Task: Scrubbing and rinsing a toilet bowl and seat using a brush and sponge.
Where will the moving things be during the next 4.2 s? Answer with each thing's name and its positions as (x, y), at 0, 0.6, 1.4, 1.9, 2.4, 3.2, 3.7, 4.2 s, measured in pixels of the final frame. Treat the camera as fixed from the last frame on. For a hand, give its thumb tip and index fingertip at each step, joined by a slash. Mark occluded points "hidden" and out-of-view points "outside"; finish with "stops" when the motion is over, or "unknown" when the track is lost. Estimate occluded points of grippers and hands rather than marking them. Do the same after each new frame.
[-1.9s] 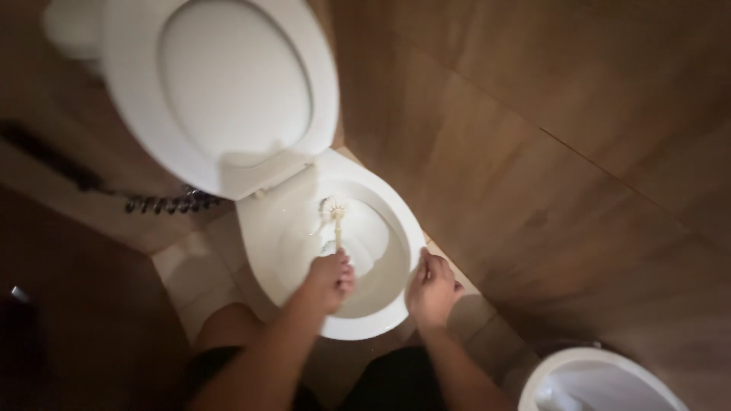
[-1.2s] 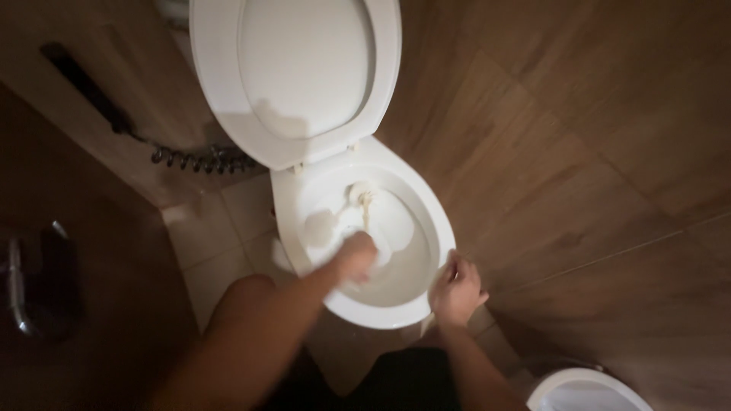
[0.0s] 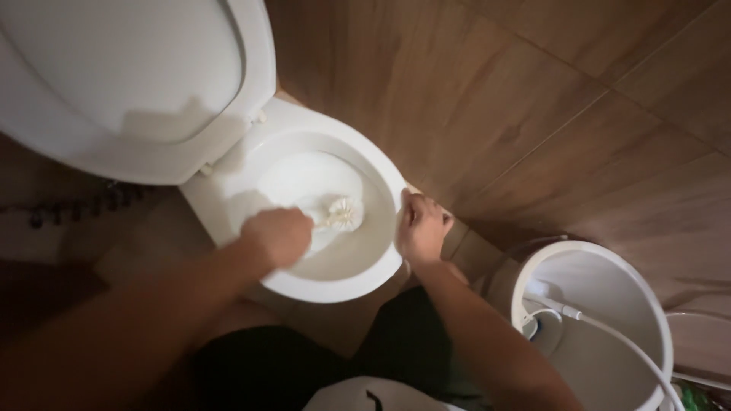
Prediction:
cream long-handled toilet brush: (323, 221) (312, 224) hidden hidden hidden hidden (341, 227) (341, 227)
blue and white scrub brush: (529, 328) (529, 328) (529, 328) (529, 328) (526, 321) (522, 312) (566, 314) (523, 223)
white plastic water dipper: (543, 331) (543, 331) (543, 331) (543, 331) (556, 327) (554, 329) (618, 330) (556, 249)
right hand: (406, 203)/(402, 202) (406, 205)/(401, 198) (546, 355)/(546, 360) (508, 332)/(515, 330) (527, 309)/(521, 321) (540, 349)/(546, 355) (605, 396)/(618, 394) (566, 325)/(584, 305)

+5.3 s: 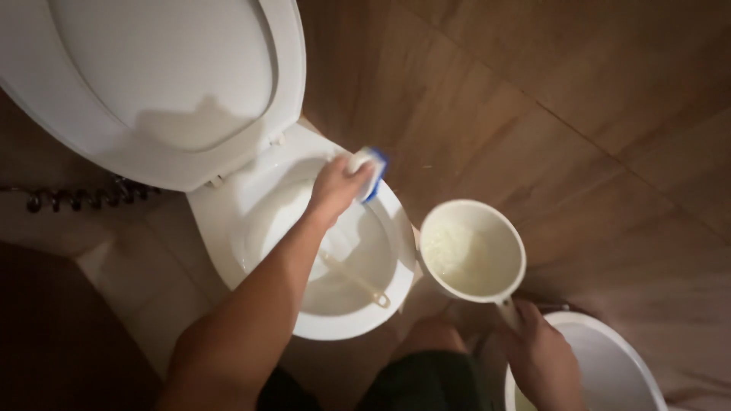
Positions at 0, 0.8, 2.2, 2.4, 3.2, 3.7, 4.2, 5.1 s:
blue and white scrub brush: (368, 174) (367, 209) (307, 163) (248, 190) (329, 296) (376, 282) (386, 221) (357, 284)
white plastic water dipper: (473, 252) (479, 242) (470, 230) (483, 225) (480, 227) (480, 228) (464, 234) (493, 239)
left hand: (386, 174)/(377, 163) (361, 212)/(370, 213) (322, 194)/(319, 196) (283, 197)/(280, 198) (352, 283)/(335, 286) (379, 239)/(373, 248) (393, 218)/(384, 212) (377, 243)/(370, 253)
right hand: (503, 335)/(517, 306) (505, 310)/(525, 300) (493, 309)/(511, 291) (502, 318)/(519, 291) (504, 308)/(523, 291) (508, 307)/(530, 291) (501, 318)/(511, 292) (516, 312)/(534, 299)

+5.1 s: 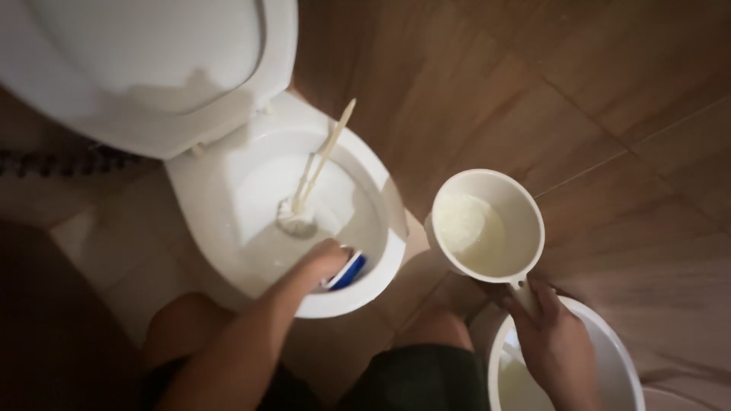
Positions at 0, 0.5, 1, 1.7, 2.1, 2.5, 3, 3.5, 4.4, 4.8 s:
blue and white scrub brush: (346, 271) (368, 266) (221, 223) (462, 198) (429, 201) (305, 152) (270, 152) (376, 157) (349, 137) (398, 175)
white plastic water dipper: (487, 227) (471, 218) (479, 230) (445, 229) (431, 226) (431, 232) (463, 238) (487, 244) (477, 250) (482, 237)
left hand: (367, 229)/(360, 240) (357, 230)/(350, 239) (276, 236)/(271, 240) (441, 199)/(445, 172) (416, 220)/(414, 212) (302, 166)/(295, 158) (297, 159)/(290, 149) (352, 143)/(344, 143) (324, 122)/(322, 117) (405, 188)/(404, 191)
right hand: (507, 301)/(525, 288) (497, 298)/(517, 277) (501, 305)/(521, 286) (473, 310)/(490, 284) (454, 302)/(467, 273) (462, 310)/(475, 278) (499, 302)/(503, 281) (519, 308)/(512, 308) (511, 329)/(532, 308) (510, 324)/(524, 299)

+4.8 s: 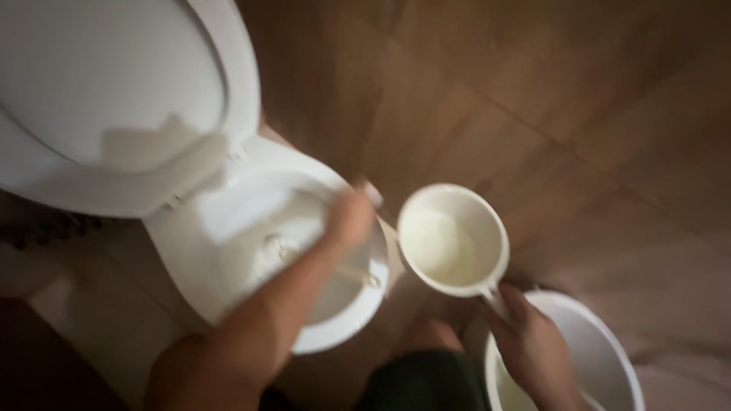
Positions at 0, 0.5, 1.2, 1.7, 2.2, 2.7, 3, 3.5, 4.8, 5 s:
blue and white scrub brush: (369, 194) (445, 240) (397, 254) (373, 312) (398, 297) (218, 267) (193, 198) (240, 99) (190, 198) (359, 185)
white plastic water dipper: (453, 241) (423, 230) (474, 227) (465, 221) (454, 216) (433, 203) (418, 204) (426, 210) (407, 218) (390, 207)
left hand: (377, 205)/(377, 208) (434, 244)/(432, 237) (384, 225)/(377, 222) (373, 305)/(361, 305) (381, 311)/(376, 307) (234, 258)/(224, 261) (223, 178)/(217, 182) (240, 107)/(242, 102) (216, 177)/(213, 178) (355, 196)/(354, 181)
right hand: (489, 318)/(499, 292) (466, 306)/(472, 279) (500, 298)/(520, 282) (490, 297)/(511, 279) (484, 290)/(503, 267) (470, 275)/(485, 251) (462, 277)/(477, 246) (466, 283)/(478, 260) (444, 276)/(457, 256) (426, 276)/(438, 253)

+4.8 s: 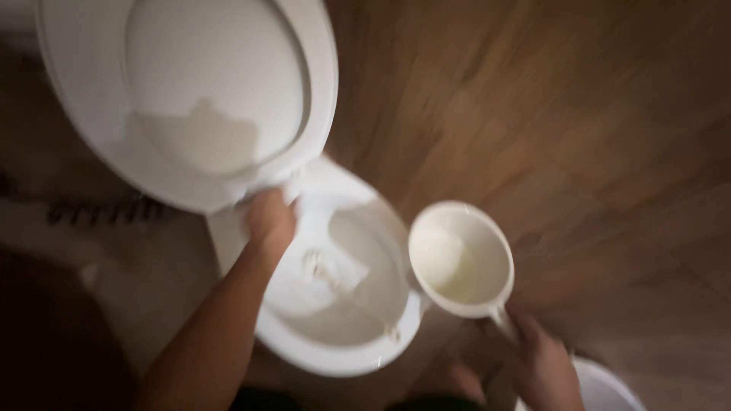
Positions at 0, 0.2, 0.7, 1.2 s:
blue and white scrub brush: (263, 200) (426, 221) (457, 217) (345, 163)
white plastic water dipper: (461, 260) (447, 246) (459, 256) (474, 253)
left hand: (289, 185)/(286, 185) (421, 231)/(421, 216) (446, 235)/(444, 226) (341, 176)/(338, 179)
right hand: (493, 327)/(507, 309) (474, 322)/(488, 301) (485, 325)/(494, 305) (502, 324)/(515, 306)

